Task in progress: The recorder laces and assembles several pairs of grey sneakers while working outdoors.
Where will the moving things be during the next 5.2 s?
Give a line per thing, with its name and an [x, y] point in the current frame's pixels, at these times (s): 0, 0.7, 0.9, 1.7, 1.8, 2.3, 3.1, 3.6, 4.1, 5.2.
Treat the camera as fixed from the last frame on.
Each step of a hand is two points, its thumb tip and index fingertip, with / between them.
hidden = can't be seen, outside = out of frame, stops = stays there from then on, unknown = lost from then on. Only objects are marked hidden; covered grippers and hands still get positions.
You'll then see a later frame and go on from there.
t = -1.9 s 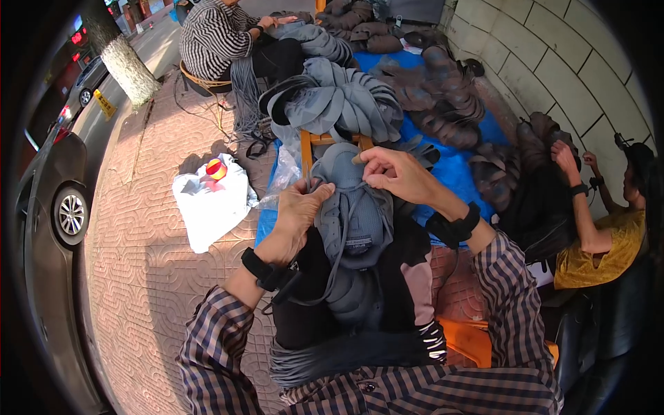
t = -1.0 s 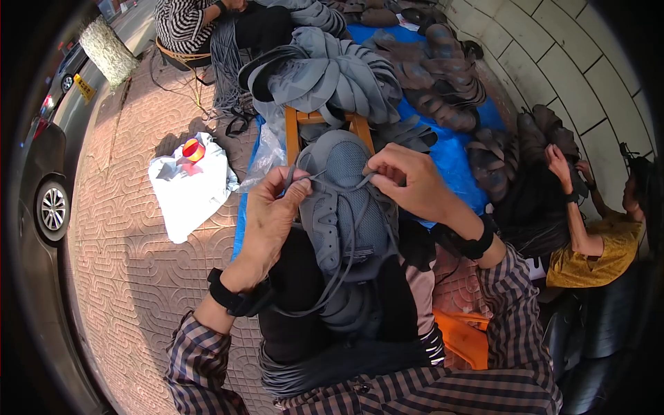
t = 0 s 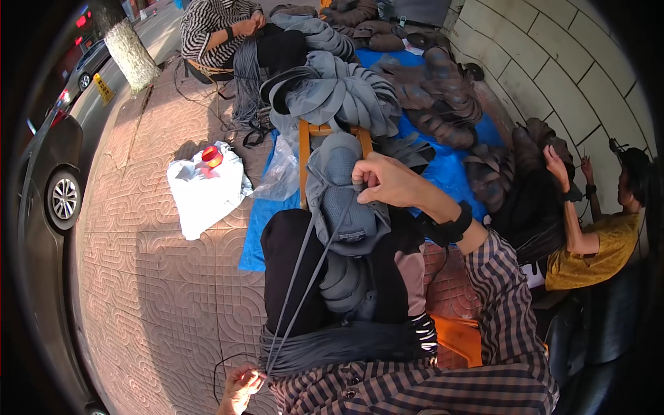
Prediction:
grey sneaker upper: [344, 195] [346, 203] [346, 201] [350, 196] [349, 194] [353, 199] [426, 383] [348, 198] stops
grey shoelace: [314, 249] [312, 304] [314, 303] [311, 318] [311, 321] [318, 362] [530, 373] [525, 266] [208, 313] [287, 129]
left hand: [255, 373]/[263, 377] outside outside outside outside [191, 399]/[198, 406] unknown
right hand: [361, 204]/[361, 186] [311, 158]/[307, 145] [315, 159]/[309, 151] [363, 177]/[349, 161] [364, 177]/[352, 164] [340, 160]/[331, 150] [379, 156]/[381, 151] [334, 173]/[325, 161] [347, 182]/[329, 172] [336, 168]/[320, 161]

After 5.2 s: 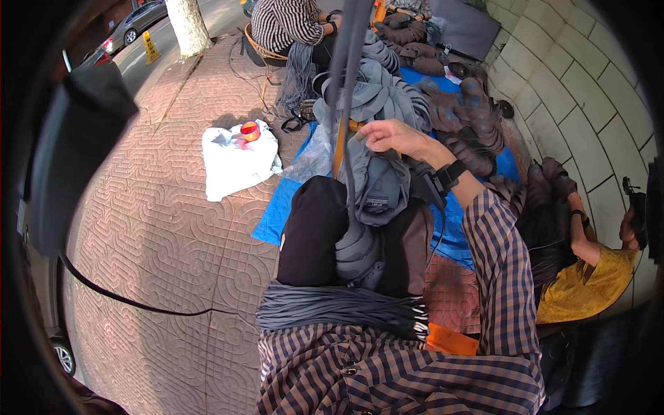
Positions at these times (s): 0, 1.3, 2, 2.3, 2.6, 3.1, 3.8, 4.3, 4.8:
grey sneaker upper: [375, 178] [377, 173] [378, 171] [378, 171] [378, 171] [374, 176] [371, 185] [371, 190] [365, 190]
grey shoelace: [344, 104] [409, 113] [384, 170] [382, 176] [381, 173] [379, 173] [383, 172] [382, 174] [372, 182]
left hand: [74, 159]/[84, 164] [112, 226]/[118, 230] [351, 195]/[350, 181] [360, 198]/[361, 186] [360, 181]/[358, 178] [356, 177]/[353, 174] [354, 185]/[372, 171] [336, 188]/[341, 182] [202, 235]/[204, 233]
right hand: [371, 150]/[359, 142] [380, 170]/[373, 158] [421, 178]/[422, 168] [414, 186]/[419, 181] [415, 184]/[420, 177] [400, 188]/[410, 182] [406, 188]/[409, 180] [419, 185]/[420, 181] [486, 243]/[484, 244]

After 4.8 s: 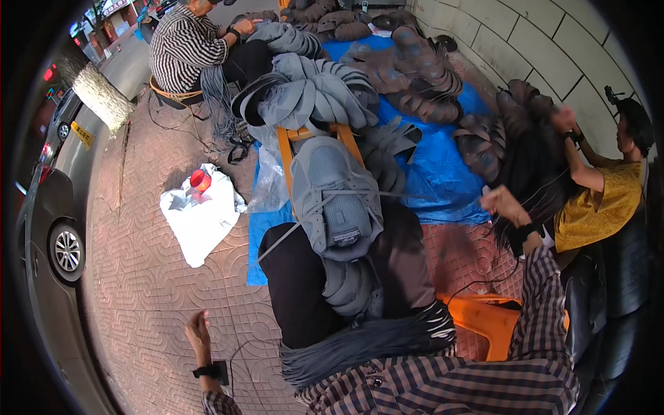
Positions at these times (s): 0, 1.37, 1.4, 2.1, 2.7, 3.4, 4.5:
grey sneaker upper: [335, 197] [337, 203] [337, 203] [337, 204] [336, 201] [333, 189] [326, 175]
grey shoelace: [337, 194] [335, 195] [335, 195] [337, 192] [337, 192] [347, 191] [350, 188]
left hand: [200, 315]/[203, 311] [305, 202]/[301, 207] [305, 202]/[301, 208] [319, 202]/[310, 202] [312, 209]/[298, 204] [323, 222]/[325, 206] [364, 212]/[350, 203]
right hand: [483, 204]/[481, 206] [366, 175]/[364, 168] [366, 175]/[364, 168] [366, 178]/[358, 170] [369, 190]/[376, 175] [376, 192]/[372, 183] [377, 201]/[371, 179]

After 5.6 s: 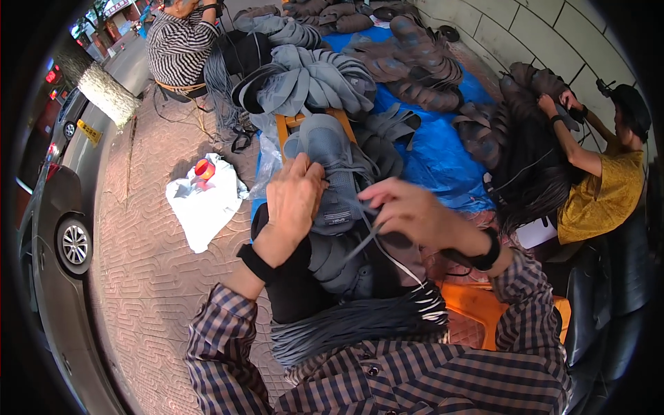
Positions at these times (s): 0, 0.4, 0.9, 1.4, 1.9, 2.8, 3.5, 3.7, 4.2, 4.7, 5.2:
grey shoelace: [355, 202] [367, 176] [353, 192] [329, 187] [319, 173] [322, 181] [320, 182] [322, 176] [329, 174] [318, 175] [320, 172]
left hand: [323, 182]/[319, 172] [313, 190]/[308, 183] [377, 229]/[386, 226] [271, 276]/[274, 281] [258, 260]/[251, 242] [296, 215]/[292, 211] [276, 229]/[274, 229] [269, 214]/[271, 212] [214, 246]/[218, 245] [127, 269]/[127, 259] [284, 213]/[286, 213]
right hand: [382, 228]/[384, 225] [519, 140]/[511, 143] [355, 172]/[360, 163] [374, 187]/[376, 182] [355, 171]/[356, 156] [347, 180]/[353, 184] [361, 186]/[366, 176] [365, 180]/[370, 171] [495, 139]/[489, 139] [463, 158]/[457, 157] [358, 169]/[358, 166]

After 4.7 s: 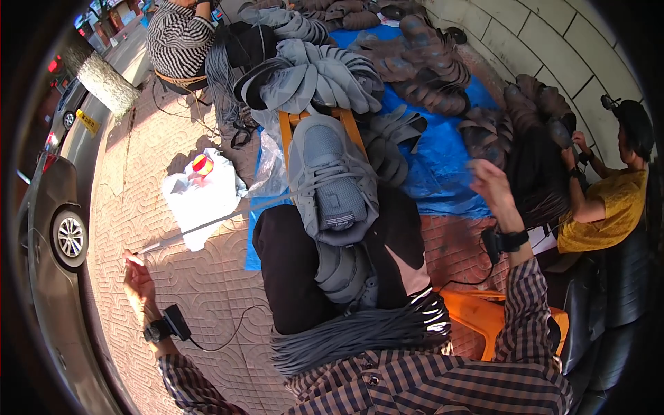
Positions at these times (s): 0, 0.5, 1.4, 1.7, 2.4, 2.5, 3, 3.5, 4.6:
grey sneaker upper: [330, 178] [333, 177] [334, 177] [335, 168] [333, 172] [333, 175] [335, 174] [336, 167] [331, 167]
grey shoelace: [328, 176] [332, 175] [336, 173] [340, 166] [333, 190] [333, 193] [338, 174] [345, 178] [335, 164]
left hand: [126, 264]/[127, 253] [291, 216]/[294, 216] [329, 211]/[319, 195] [323, 203]/[327, 184] [380, 312]/[384, 301] [380, 311]/[384, 302] [355, 252]/[357, 241] [369, 205]/[363, 185] [361, 202]/[353, 196]
right hand: [476, 167]/[470, 164] [373, 175]/[372, 171] [378, 189]/[380, 159] [379, 189]/[372, 174] [382, 185]/[376, 176] [377, 184]/[373, 176] [382, 180]/[372, 171] [388, 188]/[375, 174] [379, 152]/[370, 148]

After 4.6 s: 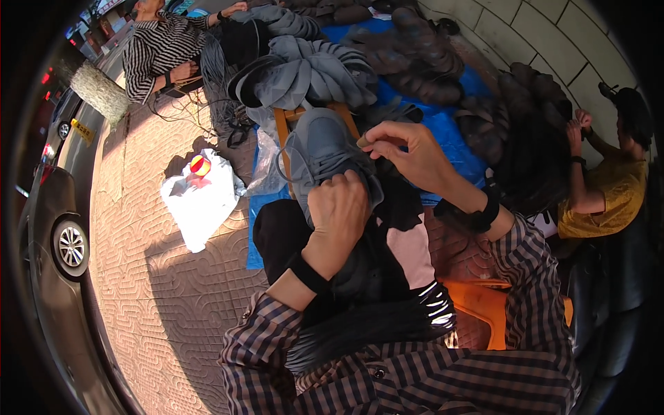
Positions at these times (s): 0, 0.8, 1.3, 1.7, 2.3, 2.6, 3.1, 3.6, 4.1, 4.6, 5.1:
grey sneaker upper: [327, 164] [329, 173] [340, 170] [337, 171] [331, 174] [331, 176] [334, 174] [336, 171] [337, 169] [332, 172] [326, 170]
grey shoelace: [330, 161] [332, 165] [356, 167] [360, 182] [343, 179] [347, 188] [328, 186] [348, 179] [354, 171] [346, 179] [332, 179]
left hand: [358, 198]/[350, 192] [334, 216]/[326, 214] [330, 186]/[333, 169] [322, 209]/[323, 196] [393, 223]/[391, 219] [385, 223]/[394, 224] [236, 271]/[234, 273] [319, 220]/[304, 200] [333, 222]/[326, 202] [315, 216]/[310, 207] [333, 214]/[333, 178]
right hand: [374, 147]/[365, 143] [367, 199]/[357, 196] [361, 224]/[357, 221] [497, 205]/[495, 197] [385, 166]/[380, 158] [382, 193]/[379, 185] [361, 180]/[363, 168] [434, 159]/[435, 159] [423, 160]/[422, 153] [427, 158]/[417, 156] [355, 186]/[359, 172]

